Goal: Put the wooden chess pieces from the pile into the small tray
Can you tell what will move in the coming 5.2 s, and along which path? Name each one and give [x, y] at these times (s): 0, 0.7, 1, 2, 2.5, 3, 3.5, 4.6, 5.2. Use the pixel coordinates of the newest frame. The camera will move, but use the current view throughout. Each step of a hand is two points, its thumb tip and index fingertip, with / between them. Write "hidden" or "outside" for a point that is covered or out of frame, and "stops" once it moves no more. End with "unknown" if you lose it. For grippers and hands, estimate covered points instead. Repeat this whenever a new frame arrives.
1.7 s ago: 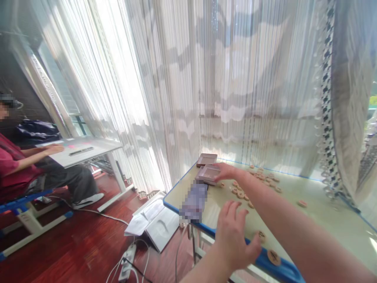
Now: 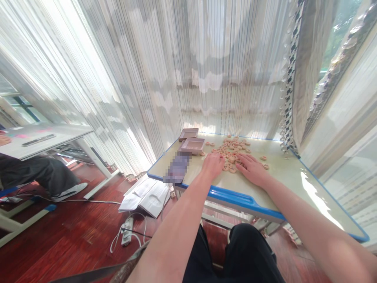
small pale square tray: [193, 145] [187, 147] [189, 146] [235, 147] [249, 148] [242, 158] [235, 176] stops
pile of wooden chess pieces: [232, 153] [234, 151] [228, 151] [237, 145] stops
left hand: [225, 159]/[224, 159] [208, 148]/[204, 142] [206, 147]/[199, 145] [235, 162]/[237, 159] [235, 170]/[228, 150] [223, 155]/[224, 151] [222, 160]/[224, 160] [220, 148]/[221, 149] [231, 156]/[230, 157]
right hand: [238, 165]/[235, 157] [220, 154]/[216, 153] [227, 152]/[224, 154] [246, 150]/[245, 144] [260, 152]/[259, 146] [256, 158]/[253, 146] [245, 169]/[238, 160] [259, 155]/[255, 153] [248, 157]/[245, 157]

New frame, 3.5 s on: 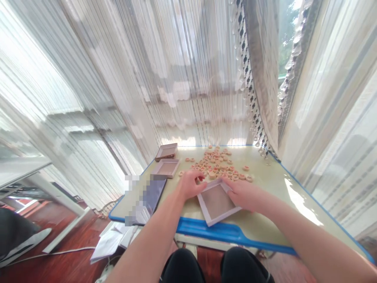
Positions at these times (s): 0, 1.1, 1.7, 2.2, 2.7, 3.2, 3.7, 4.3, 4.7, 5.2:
left hand: [203, 182]/[205, 181] [199, 167]/[201, 168] [212, 175]/[212, 175] [208, 166]/[206, 172] [209, 171]/[205, 176] [198, 165]/[202, 165] [198, 171]/[201, 172] [203, 178]/[203, 179] [205, 175]/[204, 179] [208, 177]/[203, 180]
right hand: [228, 189]/[220, 177] [242, 168]/[238, 165] [231, 173]/[228, 172] [219, 175]/[211, 173] [225, 169]/[219, 169] [227, 170]/[224, 169] [227, 172]/[226, 171] [232, 165]/[233, 173] [231, 169]/[230, 170] [230, 173]/[229, 171]

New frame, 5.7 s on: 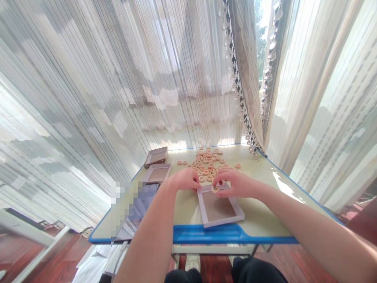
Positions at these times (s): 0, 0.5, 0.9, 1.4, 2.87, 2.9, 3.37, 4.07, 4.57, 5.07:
small pale square tray: [219, 207] [231, 208] [216, 202] [216, 202] [214, 204] [214, 204] [209, 197] [212, 199] stops
round wooden chess piece: hidden hidden hidden hidden [228, 174] [229, 174] [229, 174] [233, 177] [221, 192] [220, 191]
left hand: [200, 189]/[196, 192] [211, 186]/[207, 189] [200, 184]/[198, 186] [209, 184]/[210, 186] [203, 185]/[205, 188] [203, 184]/[205, 188] [204, 180]/[205, 182] [207, 180]/[208, 181] [206, 181]/[206, 184] [206, 180]/[206, 184]
right hand: [218, 192]/[215, 187] [217, 200]/[214, 192] [222, 191]/[220, 192] [222, 191]/[218, 191] [230, 176]/[226, 174] [230, 177]/[227, 175] [230, 179]/[228, 177] [233, 181]/[231, 179] [222, 196]/[221, 194] [224, 194]/[219, 193]

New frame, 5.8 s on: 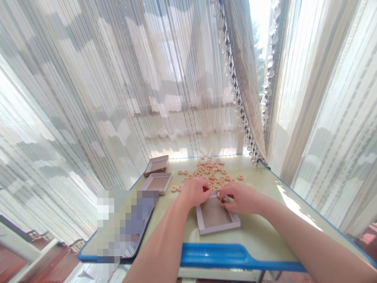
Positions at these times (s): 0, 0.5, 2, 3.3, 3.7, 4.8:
right hand: [227, 204]/[223, 204] [226, 203]/[221, 203] [216, 177]/[210, 177] [222, 194]/[218, 192] [223, 194]/[220, 191] [225, 193]/[221, 192]

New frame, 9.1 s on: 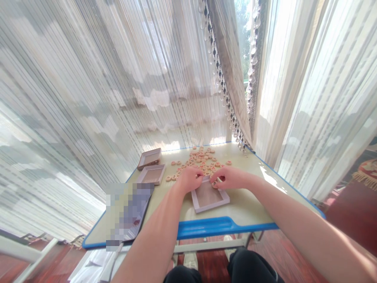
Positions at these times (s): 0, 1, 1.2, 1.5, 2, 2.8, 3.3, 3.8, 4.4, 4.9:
left hand: [199, 176]/[203, 180] [194, 166]/[196, 171] [189, 165]/[190, 171] [185, 168]/[188, 169] [189, 170]/[192, 172] [193, 170]/[196, 169] [188, 172]/[197, 168] [191, 169]/[197, 167] [187, 173]/[194, 166] [192, 169]/[198, 168]
right hand: [217, 185]/[212, 184] [222, 160]/[220, 162] [220, 166]/[216, 167] [220, 168]/[214, 169] [222, 169]/[217, 170] [212, 163]/[205, 169] [227, 165]/[226, 167] [224, 173]/[222, 172] [211, 171]/[210, 173] [216, 162]/[210, 159]

